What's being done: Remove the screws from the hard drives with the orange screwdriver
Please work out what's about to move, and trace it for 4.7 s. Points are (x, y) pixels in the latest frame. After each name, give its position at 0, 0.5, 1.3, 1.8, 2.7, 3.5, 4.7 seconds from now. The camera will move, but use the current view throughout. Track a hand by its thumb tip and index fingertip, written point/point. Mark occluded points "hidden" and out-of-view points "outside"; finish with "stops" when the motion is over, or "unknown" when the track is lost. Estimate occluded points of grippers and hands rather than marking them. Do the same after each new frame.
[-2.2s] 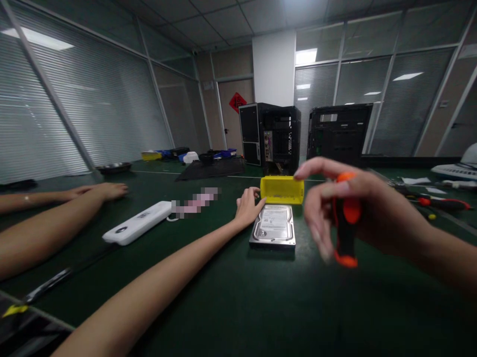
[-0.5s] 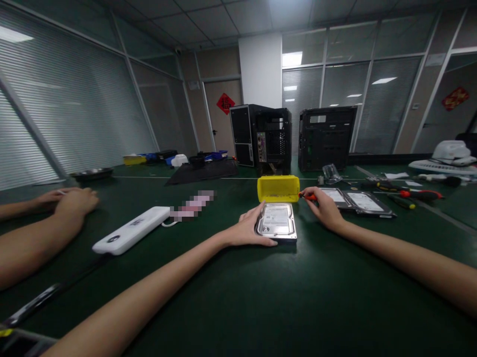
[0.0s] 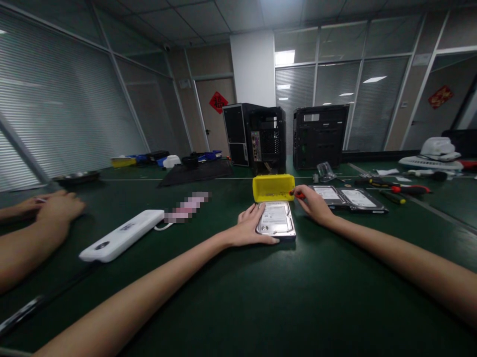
right hand: (298, 199)/(293, 196) (292, 197)/(291, 192) (294, 196)/(292, 192) (294, 197)/(293, 192) (290, 200)/(289, 195) (294, 196)/(292, 190) (300, 192)/(305, 187)

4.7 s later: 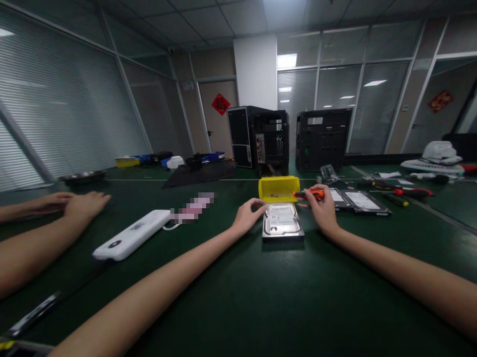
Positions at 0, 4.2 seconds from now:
orange and black screwdriver: (303, 193) (327, 195)
right hand: (307, 193)/(311, 189) (312, 206)/(307, 195)

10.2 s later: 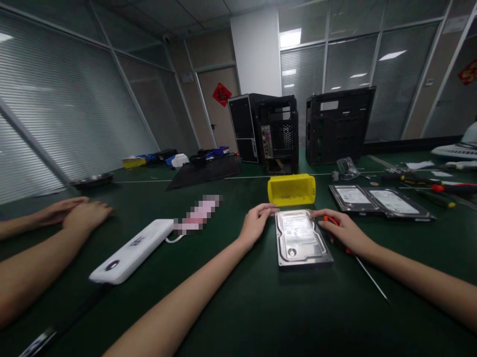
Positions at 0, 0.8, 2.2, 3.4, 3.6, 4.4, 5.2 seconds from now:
orange and black screwdriver: (342, 243) (347, 243) hidden (387, 285) (393, 289) (372, 236) (283, 177)
silver hard drive: (300, 236) (295, 236) (298, 240) (302, 240) (305, 243) (310, 249) (309, 248)
left hand: (272, 210)/(276, 206) (268, 208)/(274, 205) (273, 212)/(277, 205) (283, 227)/(274, 214) (288, 231)/(279, 216) stops
right hand: (320, 223)/(313, 218) (330, 216)/(325, 214) unknown

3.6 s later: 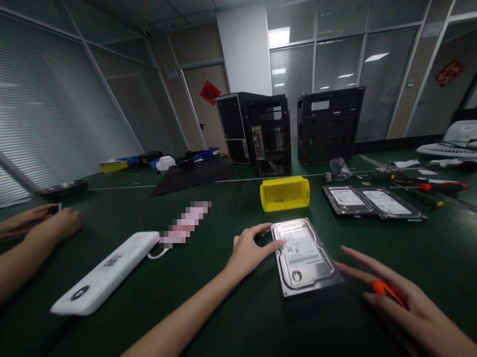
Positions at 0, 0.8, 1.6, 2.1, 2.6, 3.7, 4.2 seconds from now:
orange and black screwdriver: (399, 306) (371, 245) (276, 184) (273, 188) (275, 189) (272, 191) (270, 192)
right hand: (364, 286)/(345, 250) (366, 222)/(356, 212) (270, 174)/(276, 161) (265, 180)/(271, 164) (268, 180)/(272, 166) (263, 185)/(266, 168) (262, 186)/(263, 169)

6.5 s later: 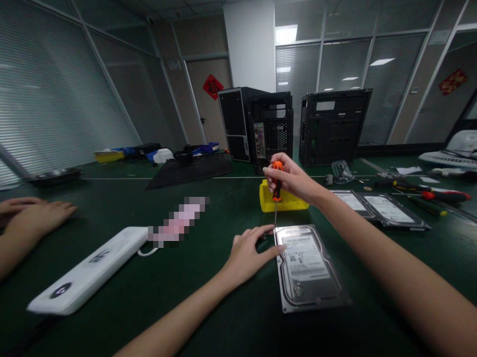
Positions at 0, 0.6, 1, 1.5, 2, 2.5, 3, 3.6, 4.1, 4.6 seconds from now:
right hand: (268, 173)/(273, 165) (268, 174)/(271, 167) (266, 178)/(270, 168) (268, 169)/(263, 171) (265, 174)/(264, 169) (263, 176)/(265, 174) (264, 172)/(262, 174) (265, 173)/(258, 169) (265, 170)/(266, 173) (268, 166)/(263, 173)

